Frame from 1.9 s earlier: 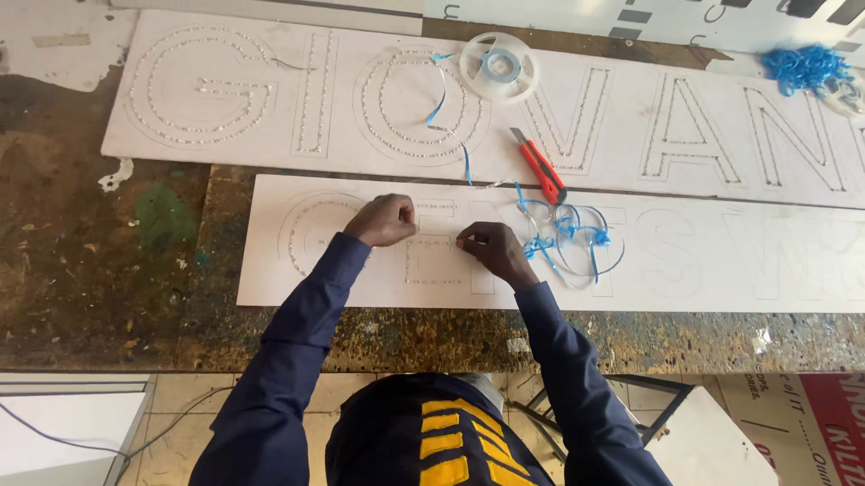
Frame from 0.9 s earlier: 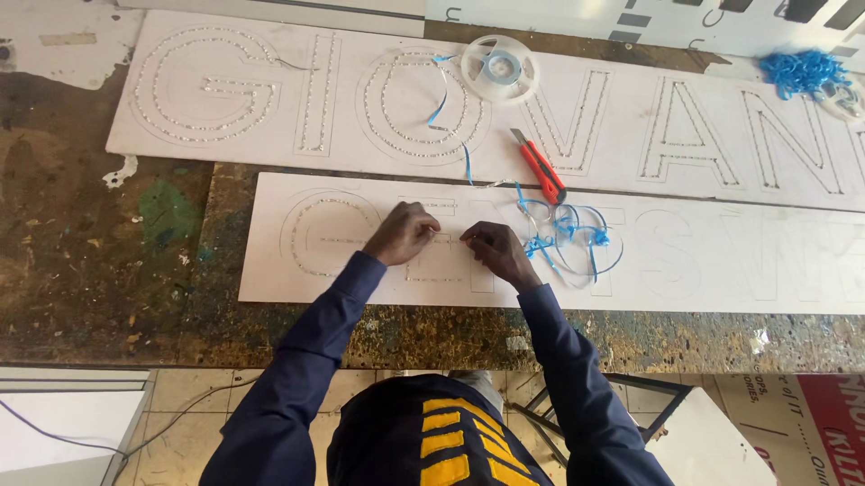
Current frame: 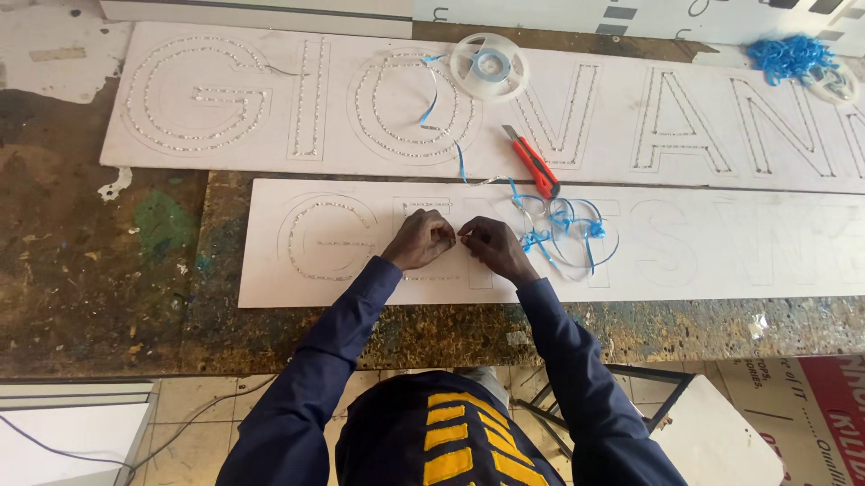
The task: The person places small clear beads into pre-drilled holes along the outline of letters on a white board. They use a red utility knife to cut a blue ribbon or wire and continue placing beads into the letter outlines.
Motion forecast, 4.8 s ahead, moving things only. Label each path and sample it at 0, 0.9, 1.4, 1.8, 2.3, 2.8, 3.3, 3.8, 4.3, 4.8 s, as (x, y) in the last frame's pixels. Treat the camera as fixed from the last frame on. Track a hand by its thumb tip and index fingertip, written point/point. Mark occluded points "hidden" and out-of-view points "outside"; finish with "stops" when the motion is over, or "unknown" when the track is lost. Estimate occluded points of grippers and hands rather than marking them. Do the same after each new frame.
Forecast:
short piece of white LED strip: (457, 235) (434, 233) (431, 231) (426, 234) (426, 233) (425, 235) (425, 236) (426, 236) (431, 234) (442, 239)
left hand: (456, 241)/(452, 240) (420, 232)/(426, 232) (414, 233)/(414, 231) (404, 235)/(405, 229) (402, 240)/(403, 233) (400, 236)/(403, 237) (399, 236)/(404, 236) (390, 234)/(392, 223) (415, 236)/(407, 225) (437, 240)/(434, 220)

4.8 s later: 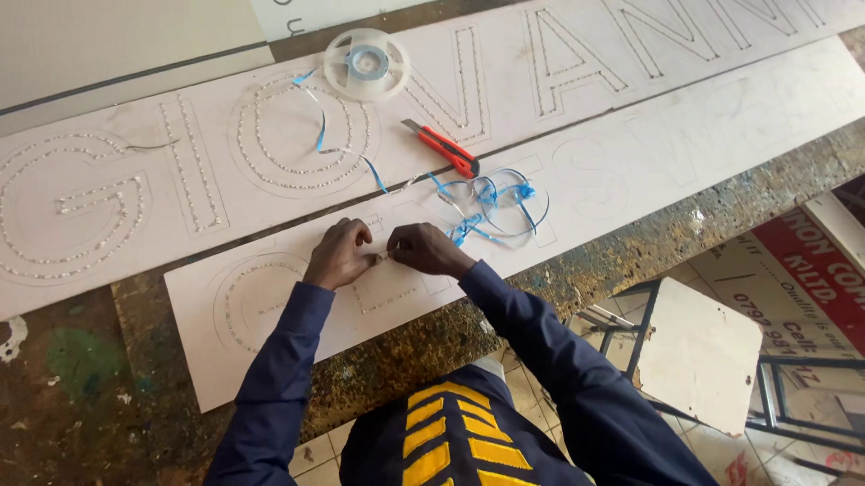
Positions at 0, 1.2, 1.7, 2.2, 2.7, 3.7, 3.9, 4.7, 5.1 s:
red utility knife: (446, 149) (446, 149) (441, 148) (443, 149) (398, 249) (407, 240) stops
short piece of white LED strip: (383, 258) (390, 255) (404, 254) (405, 253) (382, 247) (381, 257) (375, 261) (370, 263) (369, 264)
left hand: (378, 261)/(367, 243) (377, 259)/(383, 258) (380, 260)/(382, 257) (380, 259)/(382, 256) (376, 257)/(379, 254) (367, 262)/(366, 259) (358, 271)/(360, 269) (340, 274)/(347, 268) (343, 276)/(345, 270)
right hand: (393, 252)/(389, 247) (396, 253)/(390, 249) (435, 159)/(431, 145) (439, 162)/(442, 137) (386, 261)/(386, 231) (393, 252)/(397, 219) stops

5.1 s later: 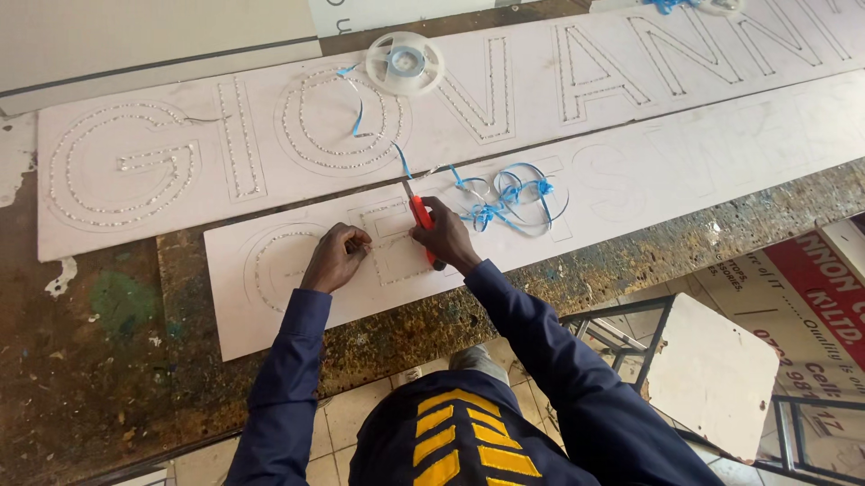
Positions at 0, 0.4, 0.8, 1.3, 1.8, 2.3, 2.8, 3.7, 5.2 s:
red utility knife: (424, 224) (428, 224) (430, 221) (444, 221) (431, 249) (429, 259) (427, 261) (425, 262) (418, 259)
short piece of white LED strip: (391, 239) (398, 236) (415, 231) (419, 231) (410, 226) stops
left hand: (366, 248)/(368, 243) (382, 244)/(386, 236) (411, 237)/(413, 233) (405, 239)/(410, 234) (405, 229)/(404, 228) stops
right hand: (414, 232)/(418, 202) (414, 231)/(415, 202) (419, 227)/(418, 202) (427, 220)/(441, 189) (423, 263)/(426, 220) (418, 267)/(419, 236) (416, 270)/(418, 240) (414, 270)/(415, 238) (408, 266)/(409, 239)

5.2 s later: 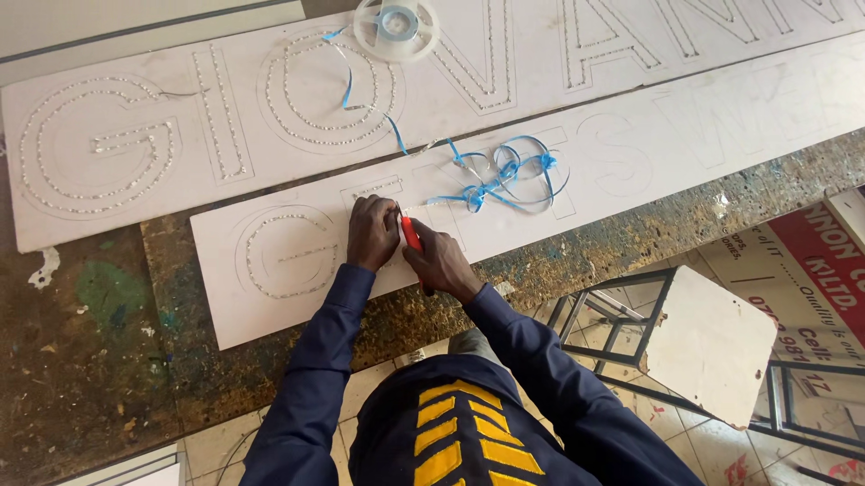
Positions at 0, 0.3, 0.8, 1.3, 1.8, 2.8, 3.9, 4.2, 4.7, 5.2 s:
red utility knife: (414, 243) (413, 244) (429, 211) (458, 169) stops
short piece of white LED strip: (399, 212) (400, 213) (405, 211) (400, 203) (396, 203) (386, 218) (381, 225) stops
left hand: (393, 213)/(394, 214) (392, 213)/(394, 212) (395, 208)/(397, 207) (395, 207)/(401, 200) (400, 207)/(403, 198) (367, 224)/(369, 215) (360, 233)/(358, 220) (360, 235)/(358, 219) (363, 233)/(369, 228) (359, 239)/(369, 231)
right hand: (404, 251)/(404, 222) (403, 252)/(401, 222) (421, 219)/(425, 185) (401, 206)/(398, 184) (389, 206)/(396, 188) (400, 211)/(403, 206) (402, 215)/(403, 212) (401, 218)/(402, 214) (406, 213)/(400, 209) (405, 218)/(399, 216)

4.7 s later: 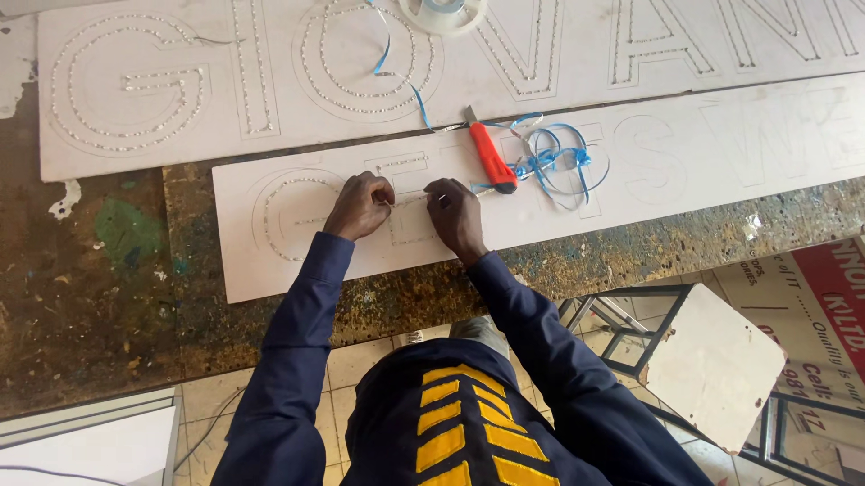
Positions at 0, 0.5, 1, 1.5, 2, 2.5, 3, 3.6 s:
left hand: (385, 207)/(392, 203) (381, 212)/(392, 206) (427, 228)/(414, 203) (429, 227)/(415, 201) (408, 217)/(396, 183) (366, 223)/(386, 206) (373, 231)/(385, 218) (414, 229)/(414, 208)
right hand: (432, 193)/(427, 188) (431, 197)/(424, 194) (426, 196)/(425, 197) (452, 189)/(445, 188) (441, 192)/(431, 191) (427, 208)/(398, 189) (414, 214)/(391, 209) (459, 192)/(444, 185)

